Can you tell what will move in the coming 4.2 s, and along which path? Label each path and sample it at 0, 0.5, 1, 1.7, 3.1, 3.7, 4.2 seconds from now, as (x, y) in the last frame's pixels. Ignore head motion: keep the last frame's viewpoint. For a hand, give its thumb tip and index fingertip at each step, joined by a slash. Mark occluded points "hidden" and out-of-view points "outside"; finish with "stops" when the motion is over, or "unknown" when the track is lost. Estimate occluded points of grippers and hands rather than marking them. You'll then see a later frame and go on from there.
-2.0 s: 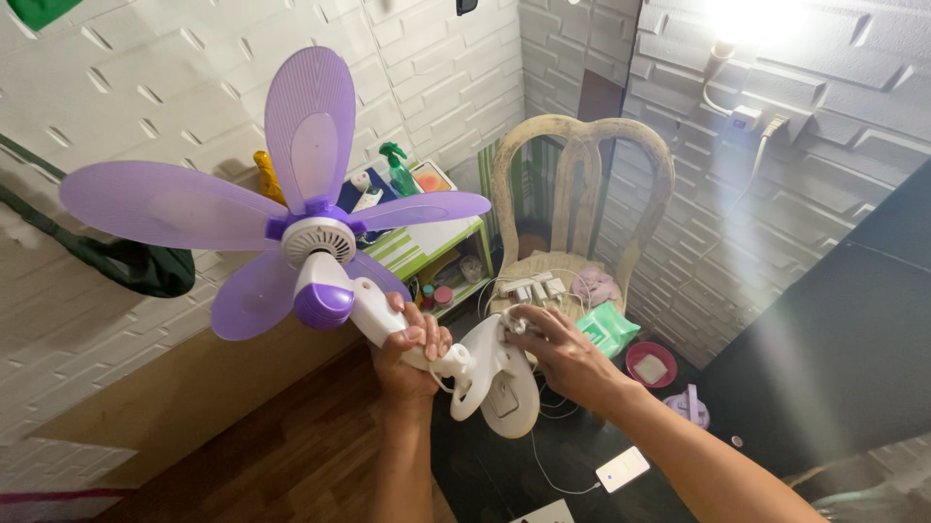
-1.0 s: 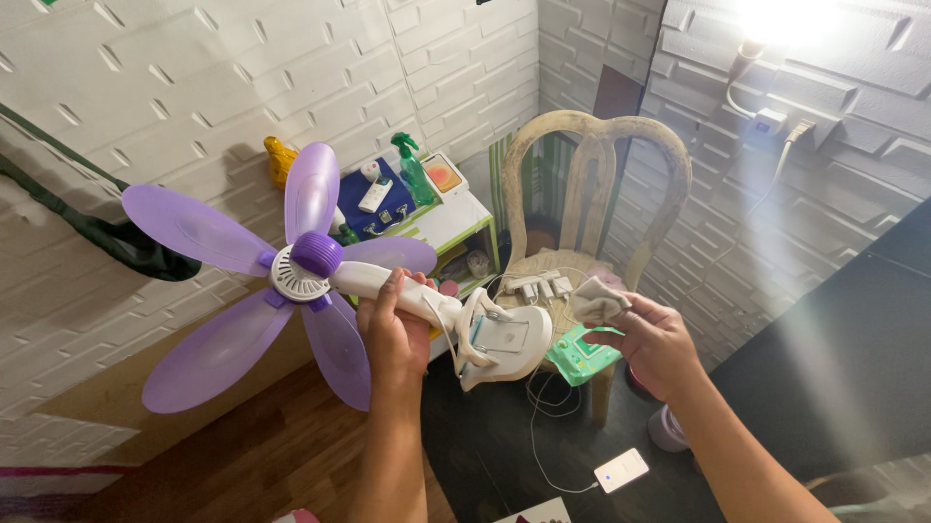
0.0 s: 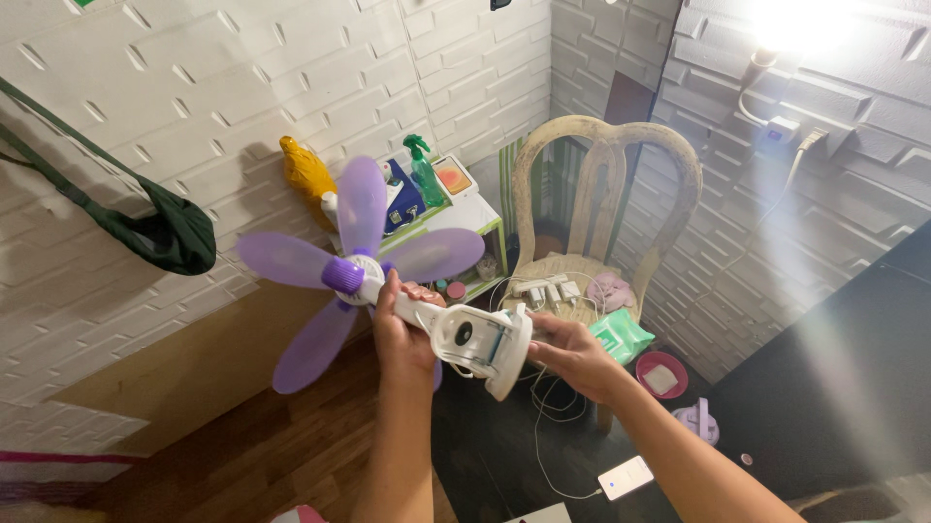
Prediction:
purple and white clip fan: (412, 309) (447, 334) (470, 330) (480, 337) (479, 353) (471, 346) (458, 333)
left hand: (390, 273)/(400, 293) (404, 303)/(424, 301) (346, 311)/(398, 326) (418, 295)/(423, 309) (371, 344)/(423, 343) (372, 334)/(417, 332) (372, 323)/(412, 309)
right hand: (530, 346)/(514, 321) (492, 344)/(470, 320) (489, 331)/(477, 312) (478, 343)/(474, 319) (477, 329)/(452, 320) (447, 353)/(461, 305) (460, 336)/(463, 315)

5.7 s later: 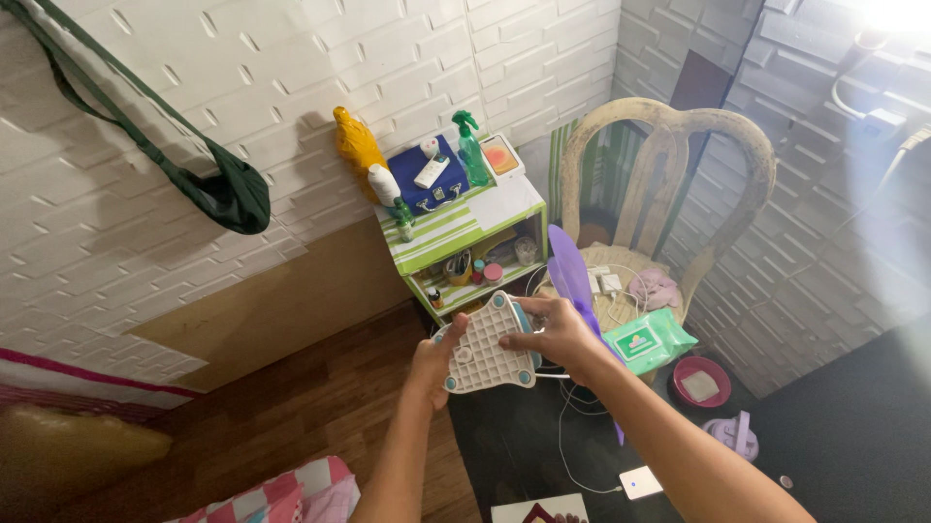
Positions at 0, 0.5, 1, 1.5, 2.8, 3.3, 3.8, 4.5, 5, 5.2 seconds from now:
purple and white clip fan: (516, 334) (524, 335) (514, 332) (512, 322) (518, 319) (524, 317) (523, 311) (560, 322) (596, 342) (605, 349)
white cleaning wipe: hidden (517, 304) (505, 278) (508, 274) (504, 262) (553, 296) (555, 295) hidden hidden hidden
left hand: (462, 319)/(473, 341) (432, 319)/(473, 329) (425, 313)/(463, 318) (447, 294)/(466, 318) (469, 285)/(476, 308) (476, 282)/(480, 308) (476, 276)/(477, 299) (528, 289)/(501, 315) (567, 296)/(548, 325) (581, 301)/(543, 332)
right hand: (501, 345)/(499, 306) (518, 310)/(512, 296) (514, 284)/(505, 272) (544, 258)/(500, 278) (540, 268)/(518, 257) (560, 315)/(557, 290) (543, 309)/(535, 289) (582, 300)/(574, 276) (632, 322)/(617, 309) (638, 350)/(624, 346)

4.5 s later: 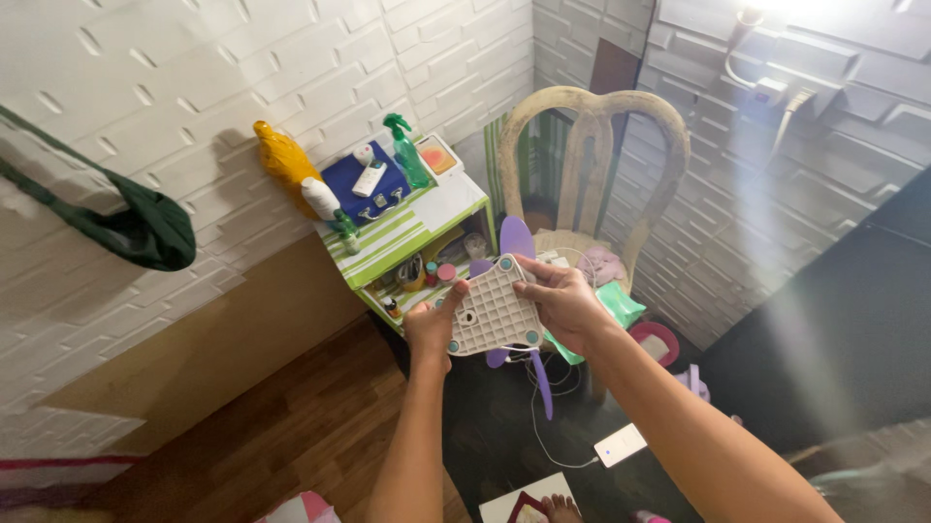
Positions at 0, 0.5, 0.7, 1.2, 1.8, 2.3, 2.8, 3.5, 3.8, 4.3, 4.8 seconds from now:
purple and white clip fan: (500, 308) (536, 320) (545, 325) (555, 333) (512, 319) (505, 322) (493, 324) (487, 326) (480, 321) (481, 324) (485, 330)
white cleaning wipe: hidden hidden hidden hidden (603, 324) (539, 329) (531, 327) (518, 292) (517, 322) (515, 308) (516, 305)
left hand: (466, 281)/(445, 311) (503, 282)/(490, 312) (516, 284)/(487, 321) (530, 294)/(511, 319) (441, 286)/(458, 296) (441, 290)/(455, 304) (439, 291)/(451, 306) (436, 294)/(446, 308) (424, 294)/(434, 307) (430, 296)/(435, 312) (432, 300)/(436, 316)
right hand: (516, 283)/(506, 261) (564, 296)/(550, 286) (574, 320)/(562, 320) (586, 318)/(575, 310) (620, 331)/(609, 288) (527, 322)/(533, 311) (511, 316)/(531, 315) (504, 294)/(525, 288) (501, 318)/(518, 314) (498, 305)/(490, 285) (502, 296)/(493, 291)

